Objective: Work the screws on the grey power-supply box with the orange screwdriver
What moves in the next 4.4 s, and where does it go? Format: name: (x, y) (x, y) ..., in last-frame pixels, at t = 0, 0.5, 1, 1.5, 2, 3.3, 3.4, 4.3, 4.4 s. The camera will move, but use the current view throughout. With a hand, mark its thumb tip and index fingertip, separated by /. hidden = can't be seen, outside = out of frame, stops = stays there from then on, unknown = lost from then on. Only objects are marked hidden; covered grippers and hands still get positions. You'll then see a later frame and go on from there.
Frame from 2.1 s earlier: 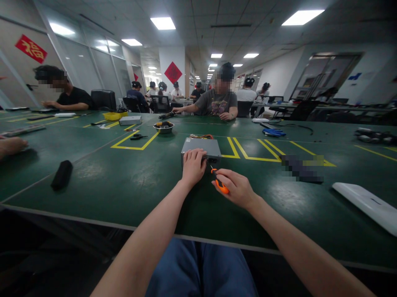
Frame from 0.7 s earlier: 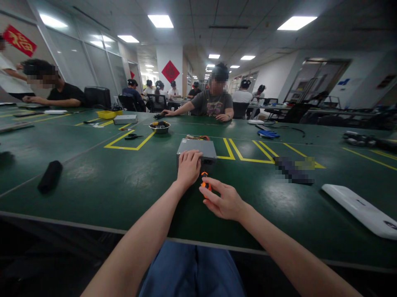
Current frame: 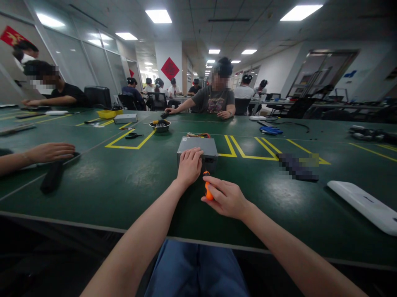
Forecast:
right hand: (205, 200)/(205, 191) (206, 201)/(205, 190) (203, 200)/(201, 189) (205, 200)/(204, 187) (205, 203)/(205, 190) (203, 205)/(202, 193) (203, 205)/(202, 194) (205, 207)/(199, 192) (204, 209)/(200, 193)

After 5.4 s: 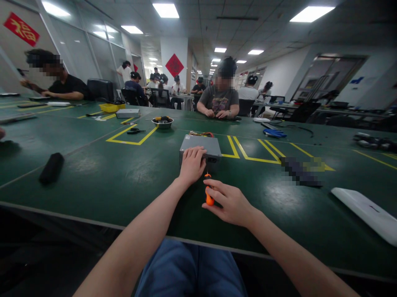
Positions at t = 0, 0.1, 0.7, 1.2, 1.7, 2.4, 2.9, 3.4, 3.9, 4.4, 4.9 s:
right hand: (206, 206)/(205, 194) (205, 206)/(205, 195) (204, 208)/(200, 191) (203, 211)/(203, 195) (204, 211)/(203, 193) (202, 210)/(198, 198) (204, 209)/(199, 197) (202, 211)/(201, 197) stops

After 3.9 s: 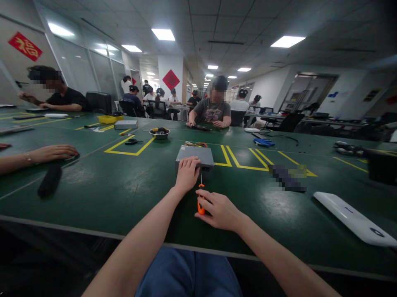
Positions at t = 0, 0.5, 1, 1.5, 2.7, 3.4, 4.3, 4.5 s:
right hand: (197, 216)/(197, 203) (197, 216)/(199, 205) (197, 216)/(199, 203) (196, 218)/(198, 201) (198, 214)/(196, 199) (200, 212)/(198, 195) (199, 213)/(196, 196) (199, 212)/(198, 198)

